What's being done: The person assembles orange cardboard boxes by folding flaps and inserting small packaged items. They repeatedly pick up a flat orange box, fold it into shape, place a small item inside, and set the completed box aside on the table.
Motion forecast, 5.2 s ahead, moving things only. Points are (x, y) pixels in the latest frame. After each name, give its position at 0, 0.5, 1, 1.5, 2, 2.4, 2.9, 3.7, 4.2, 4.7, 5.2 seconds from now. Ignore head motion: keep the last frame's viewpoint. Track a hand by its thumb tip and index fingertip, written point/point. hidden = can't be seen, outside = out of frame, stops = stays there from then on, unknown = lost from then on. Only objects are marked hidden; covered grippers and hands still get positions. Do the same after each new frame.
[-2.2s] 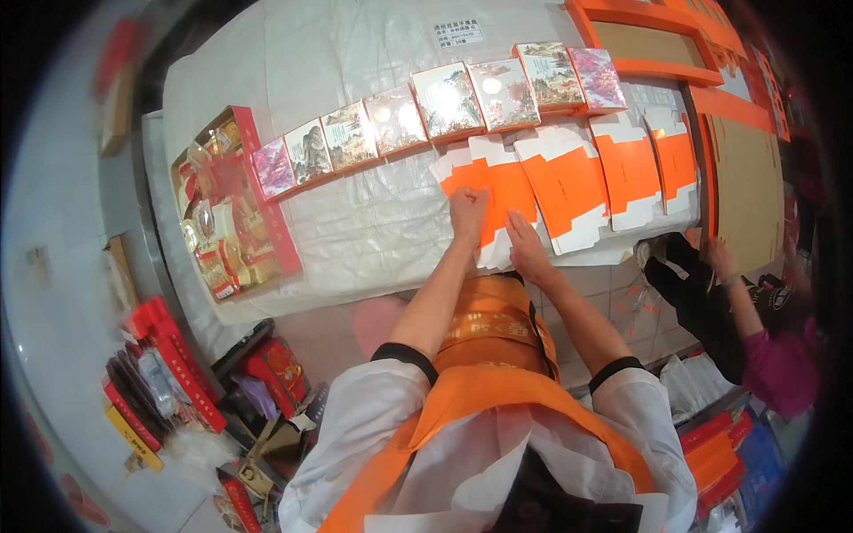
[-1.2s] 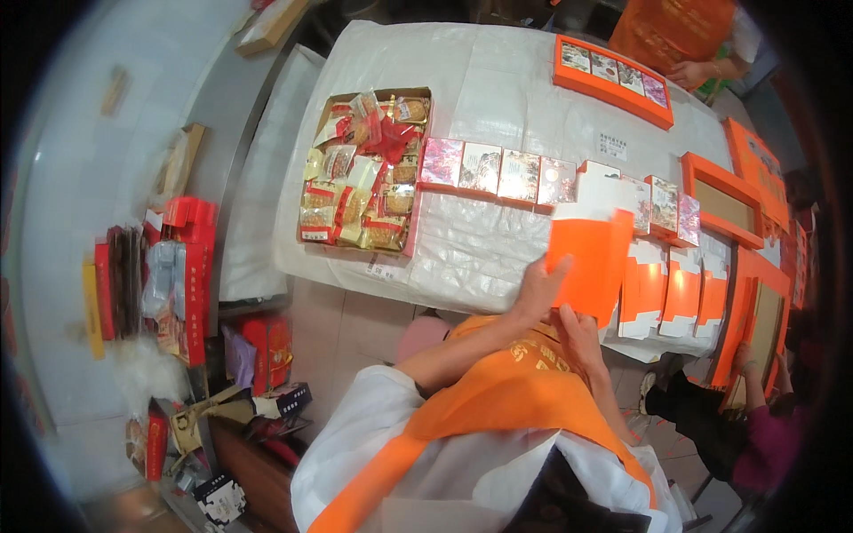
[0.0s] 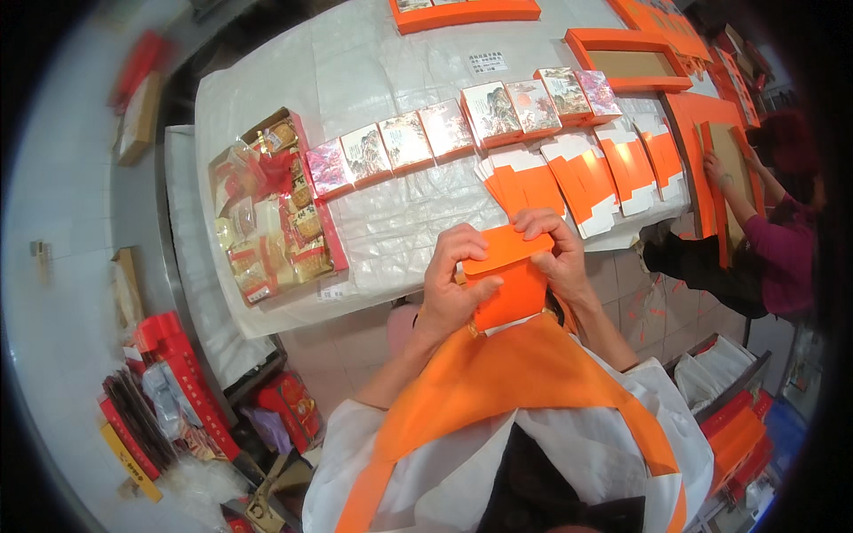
orange box with ink landscape print: (508, 277) (503, 285) (480, 294) (357, 317) (362, 348) (340, 289) (390, 216) (419, 219) (440, 218) (452, 218) (505, 279)
yellow mooncake packet: hidden hidden hidden (258, 263) (288, 272) (318, 181) (445, 122) (461, 163) (486, 157) (482, 206) (477, 252)
left hand: (499, 275)/(484, 253) (482, 251)/(487, 236) (472, 278)/(468, 261) (333, 330)/(332, 338) (339, 372)/(346, 371) (314, 321)/(310, 319) (351, 238)/(332, 226) (374, 235)/(359, 216) (390, 235)/(379, 215) (399, 236)/(395, 217) (482, 284)/(457, 239)
right hand: (531, 259)/(528, 232) (529, 241)/(519, 233) (501, 250)/(496, 258) (310, 239)/(295, 224) (285, 261)/(276, 261) (338, 184)/(347, 161) (463, 133)/(467, 111) (500, 190)/(485, 175) (517, 176)/(507, 164) (502, 214)/(492, 220) (518, 242)/(509, 242)

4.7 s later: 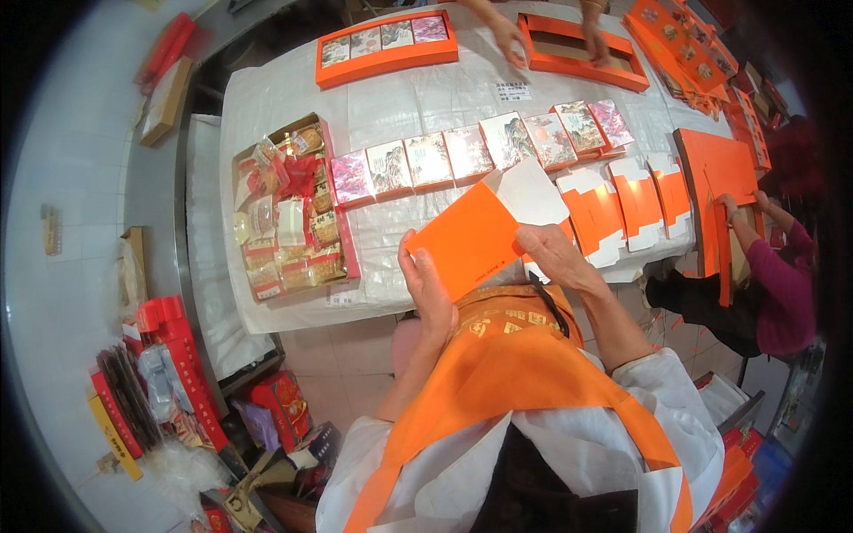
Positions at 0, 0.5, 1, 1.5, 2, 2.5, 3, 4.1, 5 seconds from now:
orange box with ink landscape print: (469, 240) (511, 301) (511, 300) (511, 299) (513, 301) (513, 303) (527, 271) (388, 162) (391, 164)
yellow mooncake packet: (499, 231) (490, 273) hidden hidden hidden hidden hidden hidden hidden
left hand: (418, 252)/(415, 233) (491, 304)/(472, 260) (487, 282)/(474, 274) (499, 283)/(493, 263) (493, 274)/(500, 261) (493, 284)/(499, 264) (522, 274)/(515, 252) (393, 285)/(392, 281) (567, 244)/(564, 238)
right hand: (515, 241)/(506, 245) (528, 268)/(520, 267) (543, 269)/(547, 265) (540, 274)/(540, 252) (548, 261)/(531, 258) (552, 269)/(537, 267) (530, 217)/(518, 204) (410, 179)/(409, 179) (585, 248)/(593, 230)

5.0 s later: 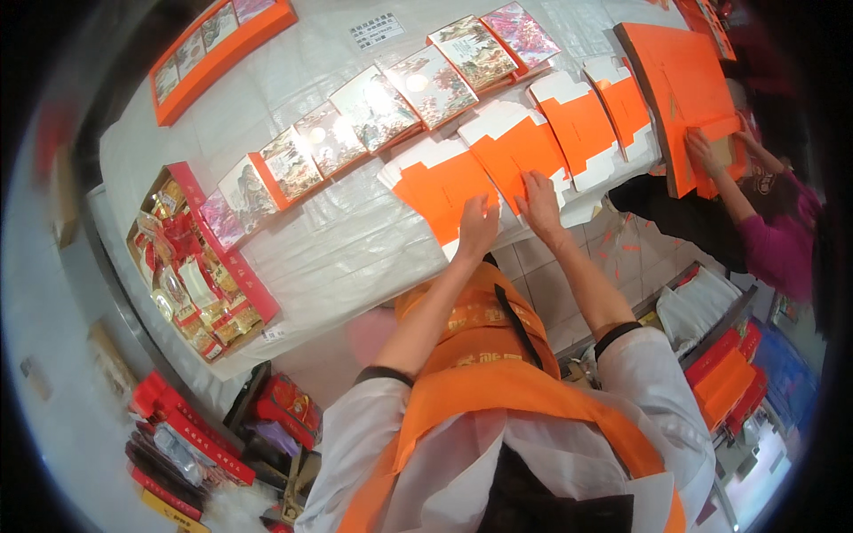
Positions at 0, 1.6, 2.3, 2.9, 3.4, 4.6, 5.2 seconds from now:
orange box with pink print: (517, 155) (371, 274) (440, 413) (439, 447) (438, 447) (287, 385) (258, 369)
cream and red mooncake packet: (197, 282) (197, 282) (197, 282) (197, 282) (197, 282) (204, 284) (174, 338)
left hand: (493, 205)/(488, 197) (365, 302)/(330, 259) (394, 384)/(399, 359) (419, 444)/(397, 426) (401, 425)/(410, 409) (292, 418)/(292, 403) (256, 401)/(254, 381)
right hand: (520, 196)/(526, 172) (473, 402)/(441, 387) (479, 380)/(454, 370) (481, 418)/(462, 424) (477, 401)/(459, 403) (215, 280)/(189, 258) (178, 320)/(164, 290)

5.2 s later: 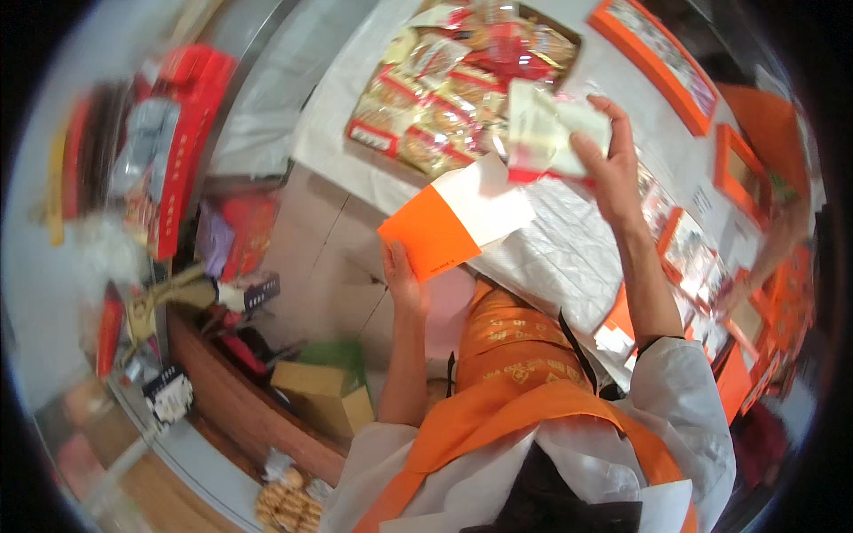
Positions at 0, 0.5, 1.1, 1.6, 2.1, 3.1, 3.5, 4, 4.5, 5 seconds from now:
orange box with pink print: (440, 227) (592, 269) (650, 391) (641, 422) (641, 417) (646, 421) (643, 415) (628, 333) (578, 122) (577, 125)
cream and red mooncake packet: (552, 133) (658, 271) hidden hidden (654, 394) hidden hidden hidden hidden hidden
left hand: (390, 242)/(400, 221) (552, 258)/(538, 225) (608, 368)/(619, 335) (660, 351)/(660, 354) (646, 391)/(646, 383) (657, 389)/(663, 384) (648, 385)/(659, 362) (598, 359)/(608, 309) (580, 145)/(552, 103) (553, 131)/(544, 108)
right hand: (575, 140)/(584, 107) (653, 300)/(665, 265) (681, 390)/(686, 373) (665, 403)/(668, 388) (658, 406)/(659, 407) (665, 404)/(666, 399) (662, 402)/(659, 400) (682, 321)/(670, 304) (647, 345)/(640, 334) (620, 359)/(613, 352)

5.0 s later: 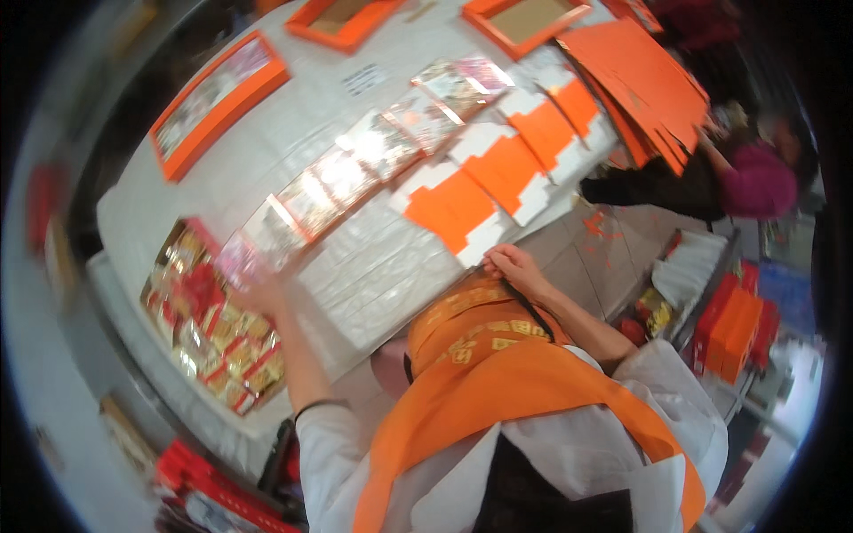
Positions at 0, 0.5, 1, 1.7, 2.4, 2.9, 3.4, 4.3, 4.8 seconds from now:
orange cardboard box: hidden (572, 99) (568, 97) (494, 173) (444, 238) (441, 267) (521, 331) (543, 354) (523, 375)
left hand: (257, 268)/(237, 271) (375, 319)/(351, 320) (418, 296)/(394, 295) (499, 194)/(484, 189) (419, 251)/(406, 227) (449, 290)/(385, 262) (477, 313)/(455, 285) (494, 329)/(446, 298) (481, 348)/(431, 320)
right hand: (494, 256)/(486, 257) (554, 127)/(566, 114) (561, 125)/(569, 111) (524, 221)/(514, 208) (467, 268)/(450, 247) (559, 262)/(528, 247) (531, 264)/(518, 271) (557, 283)/(522, 221) (543, 301)/(513, 241)

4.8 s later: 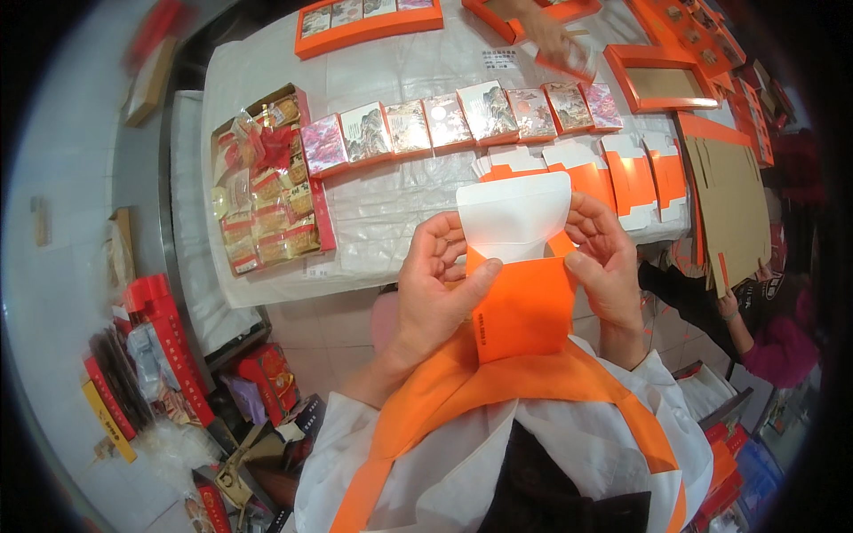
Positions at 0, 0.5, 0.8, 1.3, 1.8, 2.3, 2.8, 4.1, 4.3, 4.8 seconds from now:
orange cardboard box: (521, 298) (517, 300) (518, 302) (514, 309) (527, 300) (533, 299) (524, 301) (342, 300) (345, 314) (321, 269)
red mooncake packet: (276, 147) (276, 147) (276, 147) (276, 147) (276, 147) (276, 147) (276, 147) (261, 157) (260, 157) (298, 204)
left hand: (495, 262)/(466, 217) (496, 269)/(473, 216) (500, 274)/(480, 222) (504, 240)/(495, 208) (484, 277)/(485, 261) (503, 275)/(516, 244) (492, 255)/(512, 241) (313, 321)/(317, 316) (321, 335)/(327, 329) (292, 290)/(298, 285)
right hand: (566, 253)/(563, 195) (569, 251)/(557, 186) (562, 271)/(549, 196) (563, 278)/(549, 194) (569, 282)/(553, 270) (574, 268)/(557, 243) (569, 248)/(547, 245) (281, 163)/(273, 134) (280, 165)/(256, 139) (332, 193)/(293, 193)

